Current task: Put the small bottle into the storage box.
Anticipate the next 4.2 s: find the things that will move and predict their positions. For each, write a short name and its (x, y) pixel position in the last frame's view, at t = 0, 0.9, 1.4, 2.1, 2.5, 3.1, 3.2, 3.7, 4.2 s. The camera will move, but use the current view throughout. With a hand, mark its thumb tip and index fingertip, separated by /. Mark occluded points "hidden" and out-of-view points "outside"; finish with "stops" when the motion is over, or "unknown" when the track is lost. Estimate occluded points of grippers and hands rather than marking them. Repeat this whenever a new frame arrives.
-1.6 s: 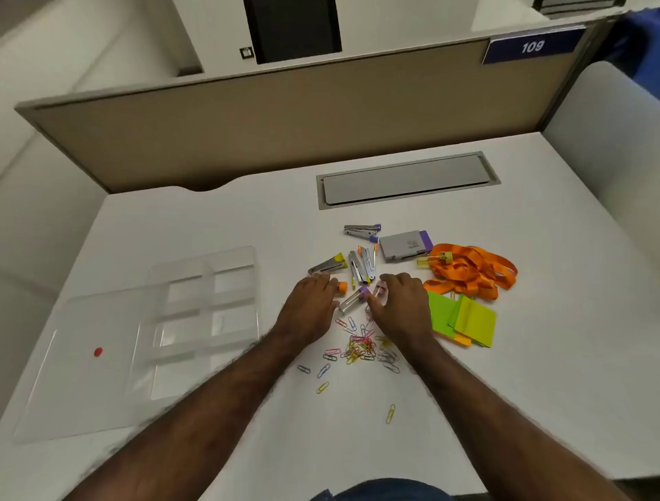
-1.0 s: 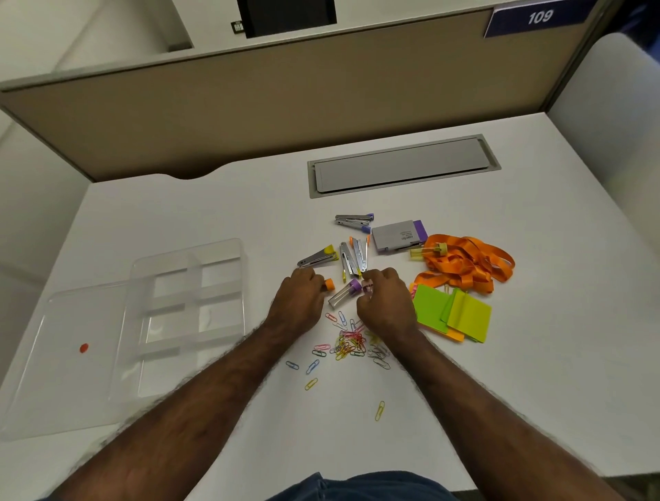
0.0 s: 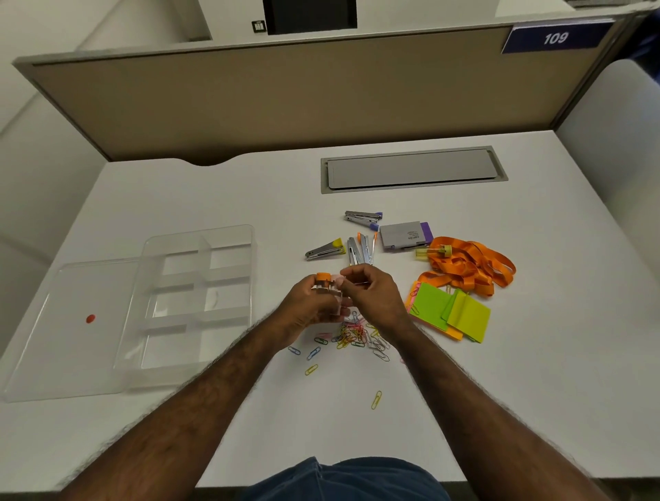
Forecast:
small bottle with orange cap: (323, 283) (322, 276) (329, 273) (326, 276) (316, 280) (203, 312) (171, 320) (122, 335) hidden
small bottle with pink cap: (338, 281) (337, 271) (342, 266) (338, 268) (326, 271) (212, 301) (179, 308) hidden hidden
small bottle with purple cap: hidden (350, 285) (351, 277) (350, 282) (341, 280) (229, 304) (196, 310) (144, 347) (127, 352)
small yellow bottle: (433, 252) (433, 252) (433, 252) (427, 255) (394, 252) (237, 303) (201, 312) (143, 331) (133, 341)
left hand: (341, 300)/(338, 282) (337, 284)/(336, 266) (356, 286)/(349, 267) (355, 290)/(344, 274) (345, 289)/(334, 276) (230, 315)/(223, 302) (200, 323)/(196, 308) (132, 333)/(145, 328) (113, 327)/(142, 335)
right hand: (341, 278)/(344, 275) (356, 288)/(353, 271) (362, 274)/(363, 257) (435, 266)/(442, 245) (389, 263)/(396, 257) (230, 316)/(238, 309) (199, 323)/(209, 313) (149, 339)/(158, 330) (141, 344)/(153, 329)

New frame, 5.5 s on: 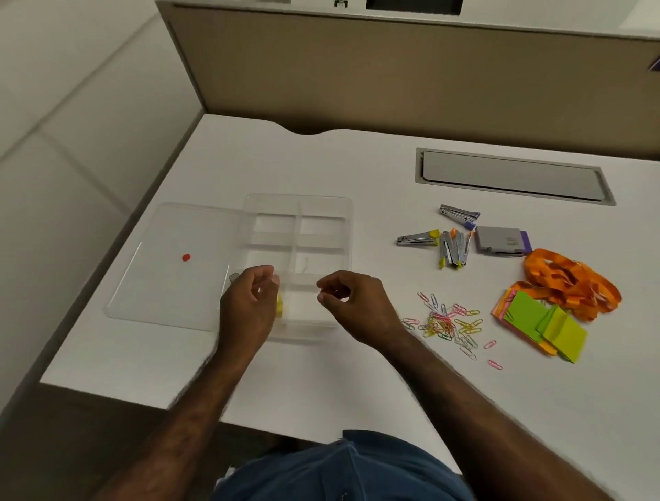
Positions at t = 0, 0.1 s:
left hand: (266, 278)/(266, 270) (241, 277)/(244, 268)
right hand: (319, 295)/(315, 287) (292, 297)/(290, 286)

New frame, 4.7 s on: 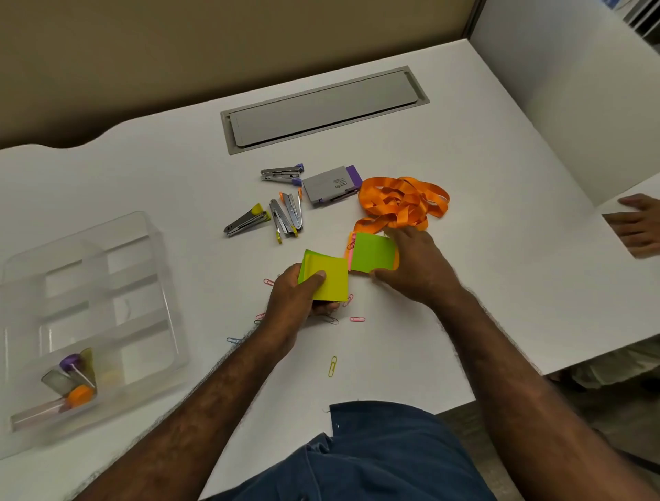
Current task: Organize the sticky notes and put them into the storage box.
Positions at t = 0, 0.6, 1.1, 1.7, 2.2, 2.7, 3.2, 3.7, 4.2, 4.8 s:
yellow-green sticky note pad: (326, 277) (317, 281) (311, 282) (325, 280) hidden hidden hidden hidden hidden hidden
green and orange sticky notes: (374, 253) (379, 266) (404, 242) (366, 266) (330, 281) (313, 285) (312, 285) (313, 285) (319, 283) (322, 296)
pink sticky note pad: hidden (370, 290) (370, 290) (370, 290) (370, 290) (369, 279) (366, 290) (392, 270) (416, 263) (345, 304)
pink sticky note: hidden hidden hidden hidden hidden hidden hidden (385, 260) (393, 255) (397, 252)
left hand: (321, 273)/(322, 271) (313, 275)/(313, 274) (305, 275)/(305, 273) (322, 276)/(328, 270) (328, 272)/(326, 264) (309, 278)/(308, 274) (307, 278)/(303, 273) (307, 277)/(303, 273) (314, 274)/(306, 270) (319, 263)/(327, 265)
right hand: (370, 271)/(388, 227) (376, 285)/(387, 246) (414, 248)/(416, 227) (376, 275)/(378, 248) (342, 281)/(347, 260) (373, 274)/(389, 234) (380, 269)/(384, 251) (411, 254)/(409, 235) (426, 242)/(428, 225) (363, 275)/(368, 257)

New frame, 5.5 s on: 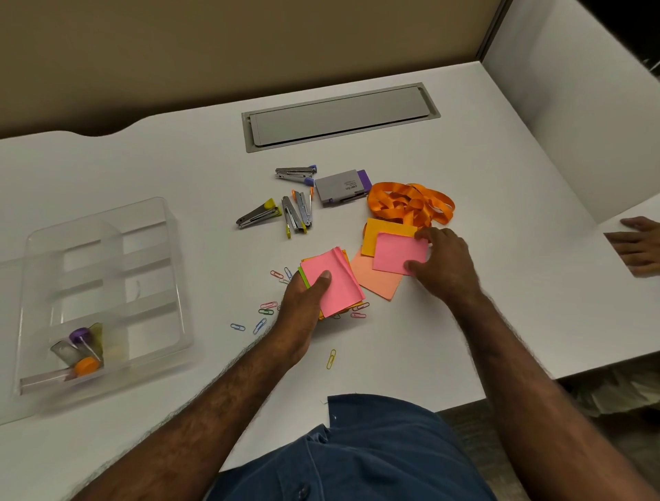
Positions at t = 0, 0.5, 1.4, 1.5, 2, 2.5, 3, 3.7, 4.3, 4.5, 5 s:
pink sticky note pad: (331, 281) (327, 281) (319, 291) (317, 291) (318, 289) hidden hidden hidden hidden hidden hidden
pink sticky note: (399, 253) (381, 251) (326, 281) (324, 281) (326, 279) (301, 268) (295, 272) (285, 279) hidden hidden hidden
orange sticky note: (384, 231) (384, 231) (385, 239) (385, 244) (379, 238) (331, 279) (326, 287) (316, 314) hidden hidden hidden
salmon sticky note pad: (376, 278) (376, 278) (376, 278) (376, 278) (376, 278) (376, 278) (372, 275) (348, 271) (249, 309) (197, 317) (64, 312)
left hand: (325, 271)/(318, 266) (319, 270)/(314, 267) (318, 274)/(309, 269) (316, 273)/(309, 268) (317, 265)/(314, 266) (324, 274)/(308, 265) (321, 278)/(305, 269) (313, 284)/(299, 273) (253, 286)/(243, 282) (210, 293)/(200, 287) (92, 281)/(97, 278)
right hand: (401, 265)/(418, 238) (408, 251)/(406, 245) (392, 249)/(401, 220) (396, 249)/(404, 221) (404, 241)/(404, 231) (371, 261)/(370, 258) (369, 289)/(392, 266) (367, 268)/(370, 258) (267, 311)/(283, 269) (221, 330)/(234, 275) (113, 322)/(107, 277)

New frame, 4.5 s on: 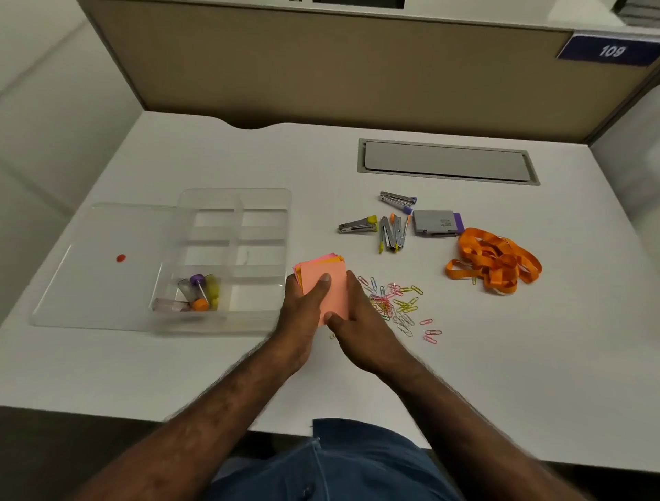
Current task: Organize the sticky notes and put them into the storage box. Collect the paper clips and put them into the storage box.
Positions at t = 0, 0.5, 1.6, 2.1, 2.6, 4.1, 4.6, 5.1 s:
salmon sticky note pad: (325, 290) (247, 257) (202, 202) (200, 209) (203, 214) (212, 220) stops
bunch of colored paper clips: (388, 303) (388, 303) (388, 303) (388, 303) (388, 303) (388, 303) (413, 297) (399, 294)
left hand: (325, 276)/(312, 269) (245, 239)/(240, 237) (159, 207)/(166, 207) (170, 213)/(170, 204) (174, 217)/(170, 206) (354, 324)/(342, 287) (383, 337)/(372, 299) (370, 322)/(375, 294)
right hand: (329, 309)/(346, 268) (253, 275)/(256, 239) (214, 203)/(219, 193) (213, 203)/(226, 190) (219, 208)/(228, 201) (392, 336)/(427, 310) (385, 341)/(408, 308) (381, 302)/(393, 275)

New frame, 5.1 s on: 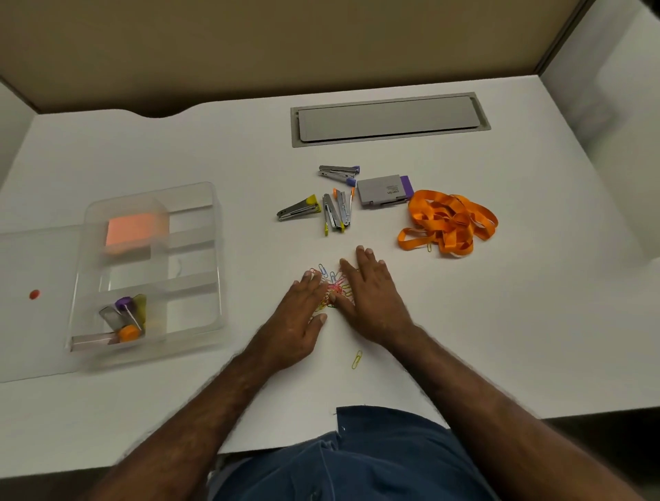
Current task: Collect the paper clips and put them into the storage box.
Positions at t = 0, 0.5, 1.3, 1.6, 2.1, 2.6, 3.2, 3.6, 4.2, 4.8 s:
bunch of colored paper clips: (332, 289) (329, 307) (318, 288) (316, 304) (321, 275) (256, 260) (201, 304) (199, 311) stops
bunch of colored paper clips: hidden hidden hidden hidden (336, 307) (336, 307) (336, 307) (336, 307) (336, 302) (316, 302)
left hand: (321, 315)/(323, 283) (294, 351)/(287, 315) (306, 320)/(297, 287) (281, 333)/(268, 298) (275, 348)/(262, 310) (275, 348)/(260, 309) (275, 348)/(259, 309) (275, 347)/(260, 310) (262, 370)/(248, 334) (212, 388)/(166, 372)
right hand: (330, 291)/(342, 258) (353, 367)/(350, 296) (315, 312)/(314, 273) (325, 312)/(314, 298) (316, 276)/(310, 269) (236, 265)/(232, 254) (181, 298)/(170, 295) (233, 272)/(222, 265) (327, 342)/(339, 292) (308, 325)/(299, 289)

